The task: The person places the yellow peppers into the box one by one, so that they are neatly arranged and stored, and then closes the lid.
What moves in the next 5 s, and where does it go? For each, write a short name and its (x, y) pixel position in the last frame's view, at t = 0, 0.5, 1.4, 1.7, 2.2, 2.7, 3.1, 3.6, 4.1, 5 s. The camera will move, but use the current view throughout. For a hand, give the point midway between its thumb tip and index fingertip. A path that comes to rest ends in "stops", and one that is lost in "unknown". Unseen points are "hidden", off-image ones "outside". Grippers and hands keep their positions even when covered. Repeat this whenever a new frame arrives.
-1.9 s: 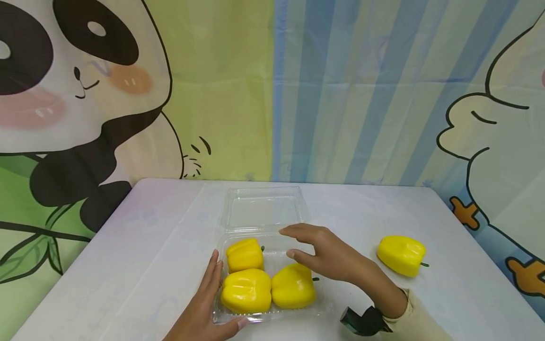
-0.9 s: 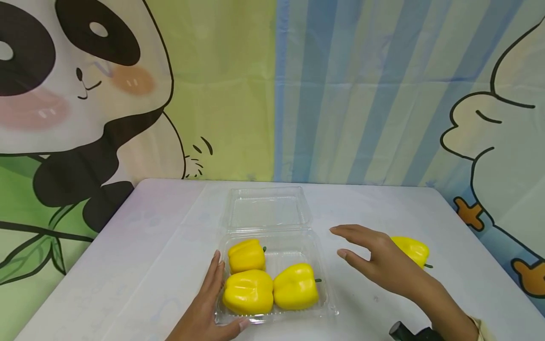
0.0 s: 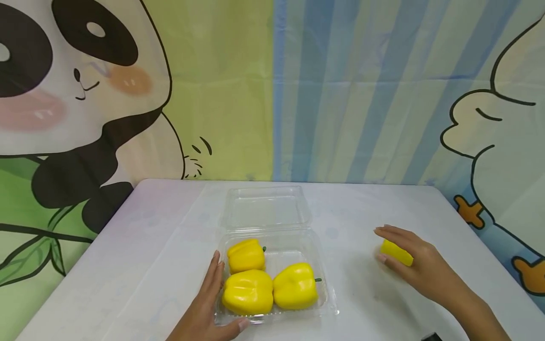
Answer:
yellow bell pepper: (400, 254) (400, 254) (404, 257) (403, 256) (391, 253) (381, 249) (370, 247) (352, 243) (343, 242) (319, 234)
right hand: (375, 247) (405, 244) (404, 251) (405, 251) (393, 247) (383, 244) (372, 242) (355, 239) (347, 237) (323, 230)

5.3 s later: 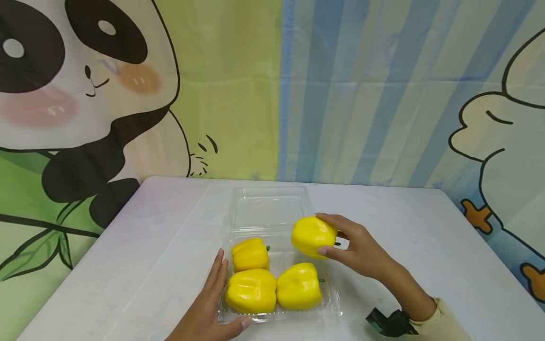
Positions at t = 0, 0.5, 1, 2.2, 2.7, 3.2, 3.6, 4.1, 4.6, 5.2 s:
yellow bell pepper: (314, 238) (306, 240) (297, 243) (291, 247) stops
right hand: (316, 234) (306, 237) (298, 242) (292, 242) stops

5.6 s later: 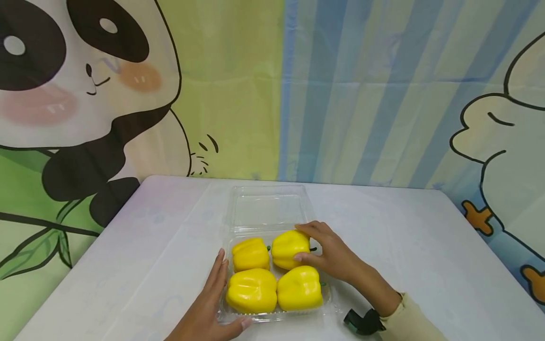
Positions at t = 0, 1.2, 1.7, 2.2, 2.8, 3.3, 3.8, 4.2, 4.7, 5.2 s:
right hand: (292, 245) (316, 216) (317, 207) (312, 203) (308, 203) (309, 197) (314, 191) (320, 192) (323, 196) (329, 211)

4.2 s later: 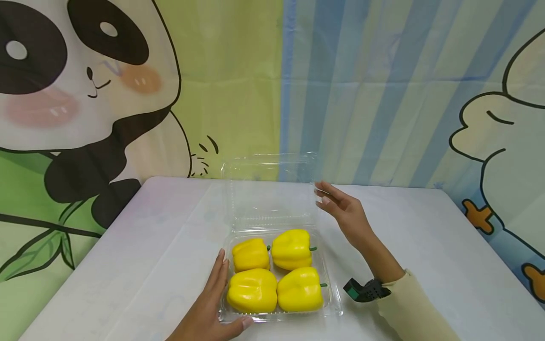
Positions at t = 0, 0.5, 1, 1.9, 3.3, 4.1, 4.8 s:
clear plastic clamshell box: (276, 247) (275, 249) (275, 256) (275, 268) stops
left hand: (237, 286) (237, 286) (237, 285) (237, 284) (229, 278) (219, 278) (222, 307)
right hand: (320, 192) (323, 196) (328, 210) (337, 233) (328, 275) stops

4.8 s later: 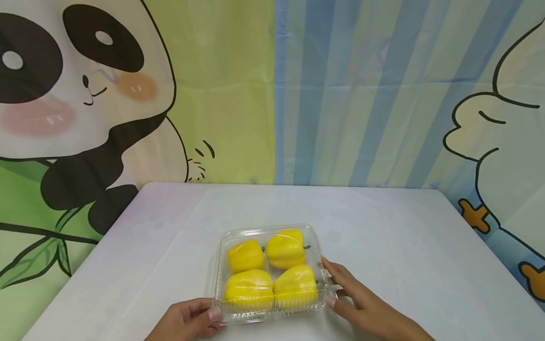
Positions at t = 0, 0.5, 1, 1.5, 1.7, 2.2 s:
left hand: (218, 311) (222, 322) stops

